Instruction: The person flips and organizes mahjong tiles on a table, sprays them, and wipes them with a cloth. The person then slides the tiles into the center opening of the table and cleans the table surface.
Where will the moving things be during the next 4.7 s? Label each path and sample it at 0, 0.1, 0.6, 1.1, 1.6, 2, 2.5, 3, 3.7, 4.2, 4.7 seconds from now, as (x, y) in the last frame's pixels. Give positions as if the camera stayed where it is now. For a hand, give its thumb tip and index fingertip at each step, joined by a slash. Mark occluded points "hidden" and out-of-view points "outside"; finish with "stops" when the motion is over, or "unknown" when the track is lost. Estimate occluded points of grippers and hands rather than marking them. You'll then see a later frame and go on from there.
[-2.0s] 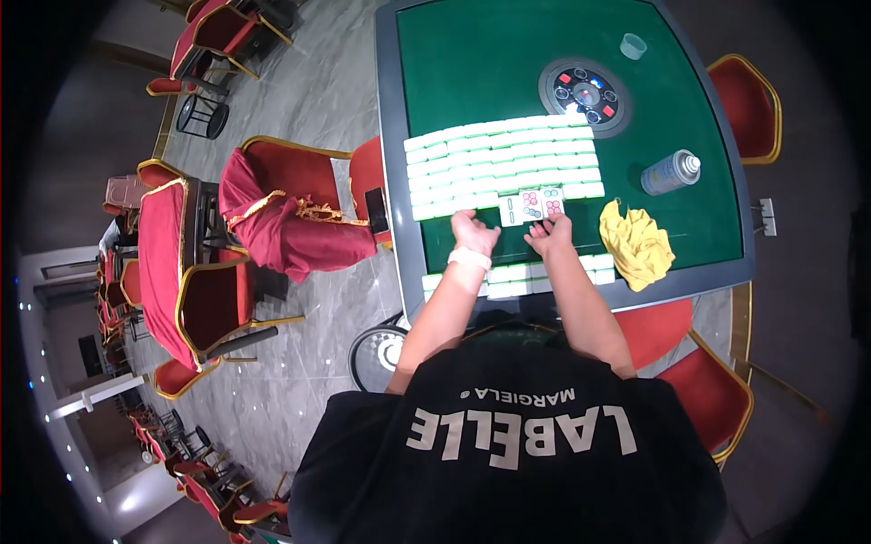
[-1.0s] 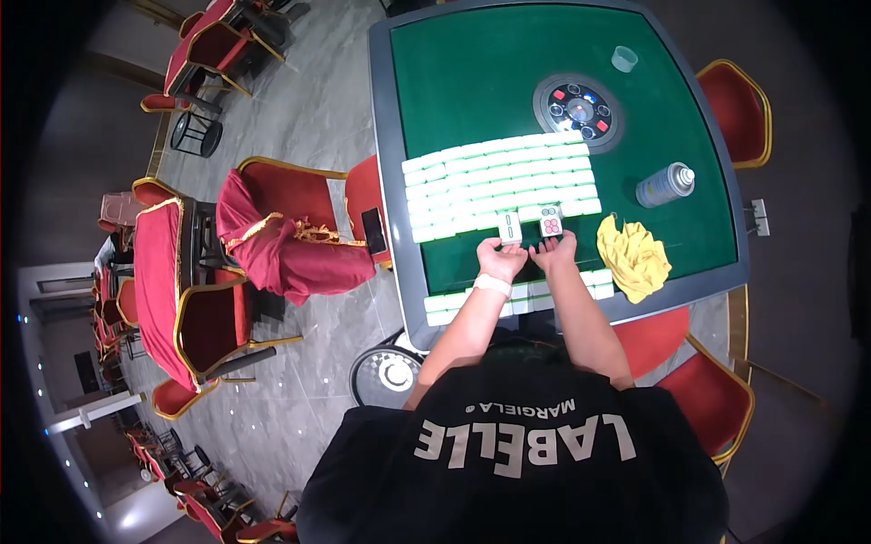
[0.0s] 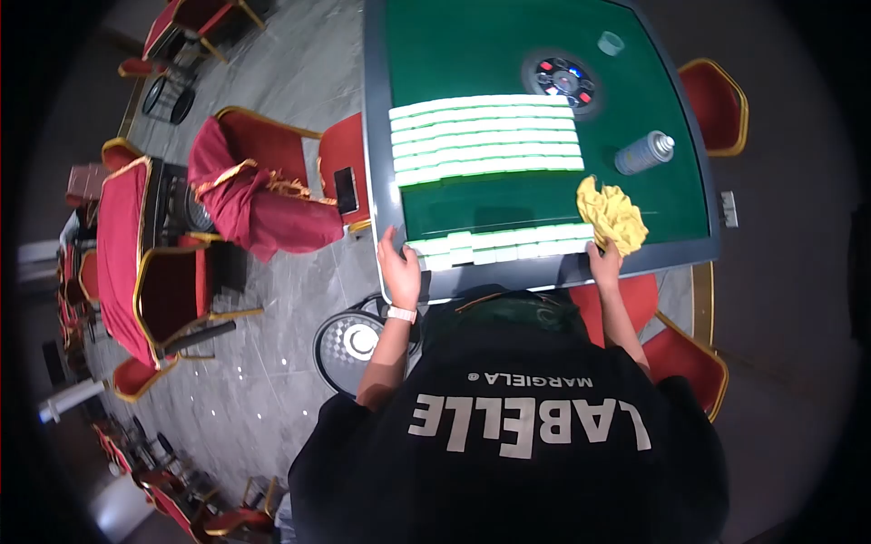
left hand: (408, 243)/(393, 227) (409, 252)/(394, 242) (421, 223)/(409, 239) (434, 240)/(406, 250) (440, 233)/(413, 215) (481, 257)/(469, 236) (478, 270)/(473, 235) (478, 269)/(473, 233) (479, 269)/(474, 233) (480, 268)/(479, 230) (414, 240)/(395, 226)
right hand: (589, 241)/(606, 236) (584, 236)/(602, 232) (575, 213)/(592, 228) (570, 231)/(594, 230) (569, 231)/(575, 209) (569, 224)/(573, 217) (592, 216)/(589, 213) (583, 240)/(595, 227) (585, 228)/(576, 242) (560, 221)/(565, 215) (587, 217)/(591, 215)

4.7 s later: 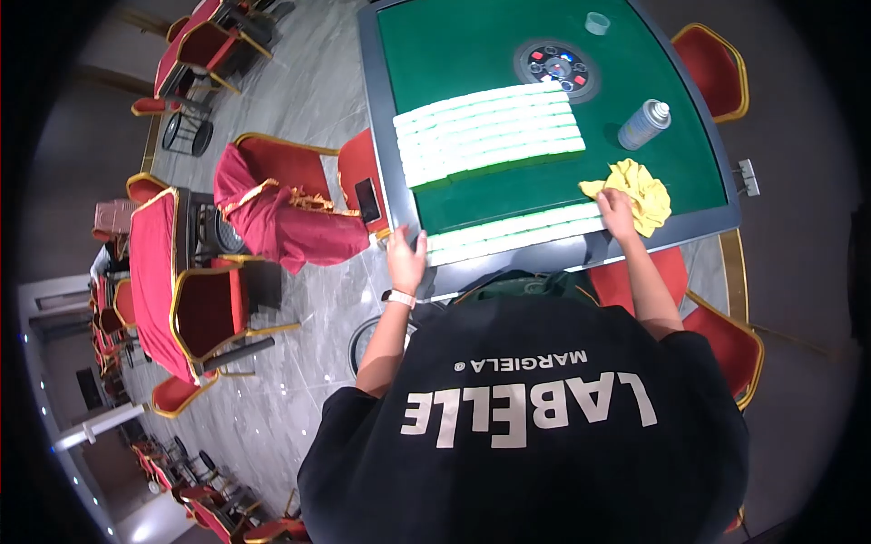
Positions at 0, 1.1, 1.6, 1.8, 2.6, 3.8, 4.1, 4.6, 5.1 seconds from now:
yellow cloth: (637, 194) (637, 194) (637, 194) (637, 194) (659, 185) stops
row of mahjong tiles: (513, 226) (505, 207) (506, 208) (506, 208) (508, 206) (508, 211) (506, 207) (499, 181) (498, 179)
left hand: (427, 235)/(408, 224) (435, 223)/(417, 233) (440, 239)/(426, 230) (439, 239)/(426, 231) (441, 238)/(419, 234) (444, 236)/(417, 235) (444, 233)/(417, 233) (431, 190)/(415, 212) (415, 255)/(405, 260)
right hand: (595, 195)/(600, 194) (573, 189)/(594, 194) (578, 208)/(590, 188) (580, 205)/(588, 187) (635, 196)/(628, 176) (580, 204)/(592, 180) (579, 197)/(589, 176) (569, 165)/(581, 165) (604, 199)/(612, 201)

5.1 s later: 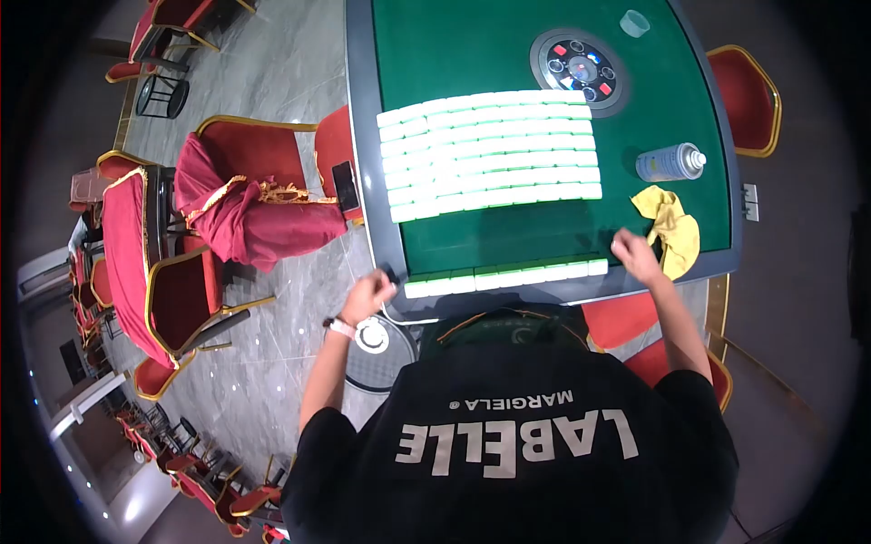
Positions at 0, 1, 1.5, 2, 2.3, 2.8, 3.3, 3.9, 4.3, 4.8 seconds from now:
row of mahjong tiles: (508, 279) (502, 252) (501, 244) stops
left hand: (396, 284)/(385, 285) (433, 283)/(403, 277) (434, 264)/(403, 263) (429, 291)/(426, 291) (453, 318)/(450, 317) (461, 331)/(457, 329) (466, 336)/(462, 333) (471, 339)/(466, 337) (468, 319)/(463, 314) (492, 277)/(494, 262)
right hand: (610, 242)/(618, 242) (581, 260)/(601, 238) (575, 250)/(603, 221) (580, 246)/(604, 232) (581, 259)/(602, 258) stops

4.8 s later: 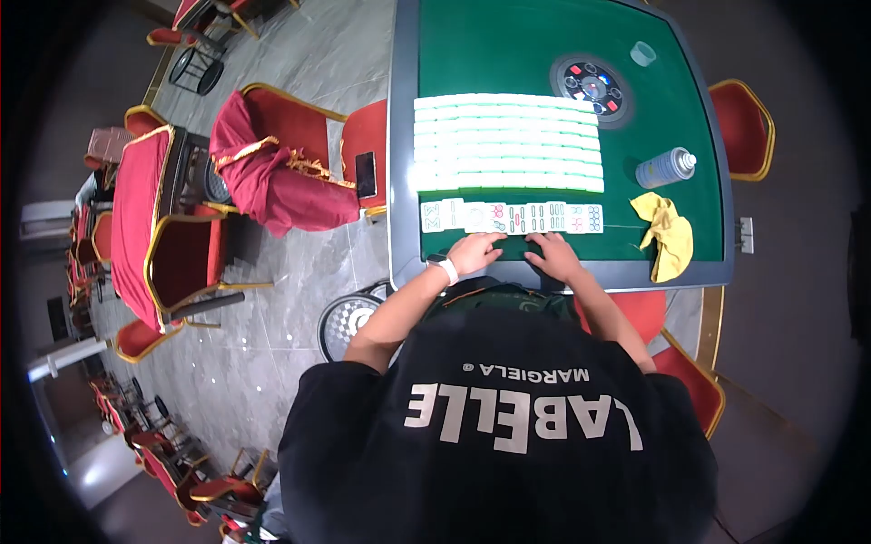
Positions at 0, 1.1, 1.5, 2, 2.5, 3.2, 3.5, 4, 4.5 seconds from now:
left hand: (500, 253)/(503, 241) (455, 224)/(418, 210) (446, 222)/(419, 215) (445, 256)/(439, 217) (448, 249)/(443, 214) (417, 206)/(410, 204) (386, 180)/(379, 170) (472, 97)/(464, 81) (475, 101)/(459, 89)
right hand: (529, 255)/(532, 240) (571, 227)/(604, 204) (573, 219)/(603, 212) (580, 257)/(585, 217) (579, 251)/(580, 214) (596, 207)/(609, 205) (614, 175)/(624, 166) (573, 103)/(577, 92) (554, 106)/(557, 92)

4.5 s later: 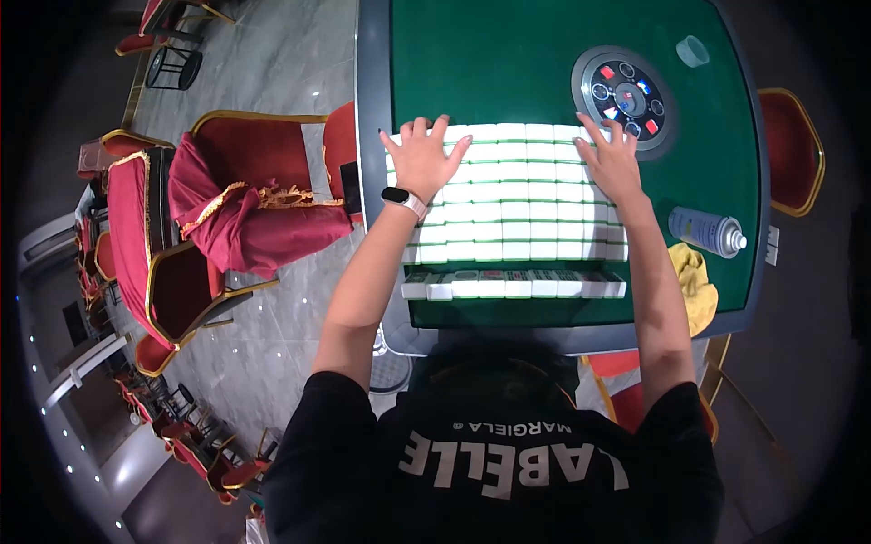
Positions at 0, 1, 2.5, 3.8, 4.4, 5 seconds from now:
block of mahjong tiles: (513, 192) (509, 197) (509, 233) (507, 239) stops
left hand: (466, 139)/(445, 118) (457, 127)/(435, 114) (443, 139)/(442, 121) (450, 171)/(439, 155) (448, 180)/(441, 168) (466, 175)/(455, 166)
right hand: (577, 144)/(583, 120) (571, 134)/(581, 109) (581, 134)/(586, 118) (580, 145)/(584, 137) (587, 148)/(589, 143) (587, 152)/(589, 147)

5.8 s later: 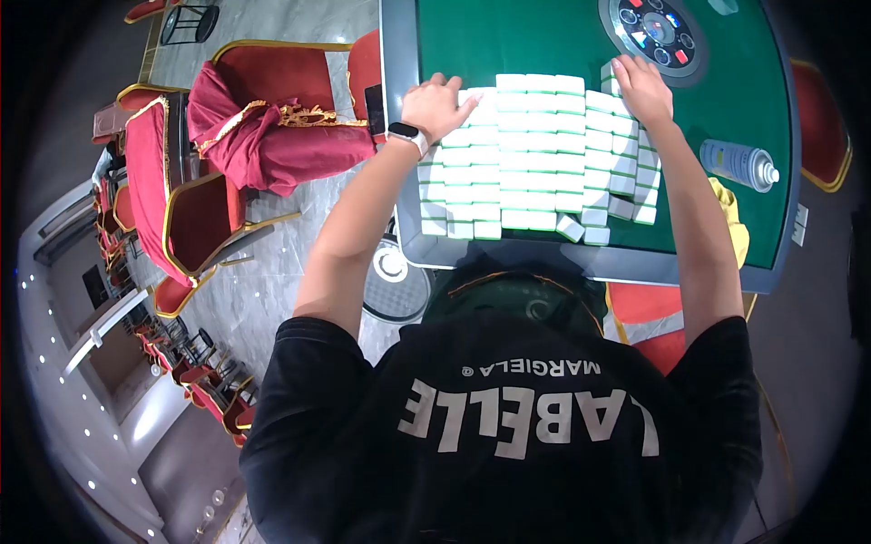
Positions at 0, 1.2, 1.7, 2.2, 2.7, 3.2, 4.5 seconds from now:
block of mahjong tiles: (538, 156) (543, 162) (541, 165) (543, 164) (551, 163) (545, 176) (542, 174)
left hand: (472, 97)/(453, 91) (475, 104)/(471, 101) (563, 251)/(572, 229) (569, 252)/(568, 219) (596, 103)/(571, 83) (586, 121)/(569, 107) (608, 253)/(613, 187)
right hand: (615, 63)/(617, 62) (622, 78)/(624, 81) (616, 82)/(624, 78) (615, 83)/(623, 78) (615, 83)/(625, 78) (616, 82)/(623, 79) (616, 107)/(624, 105)

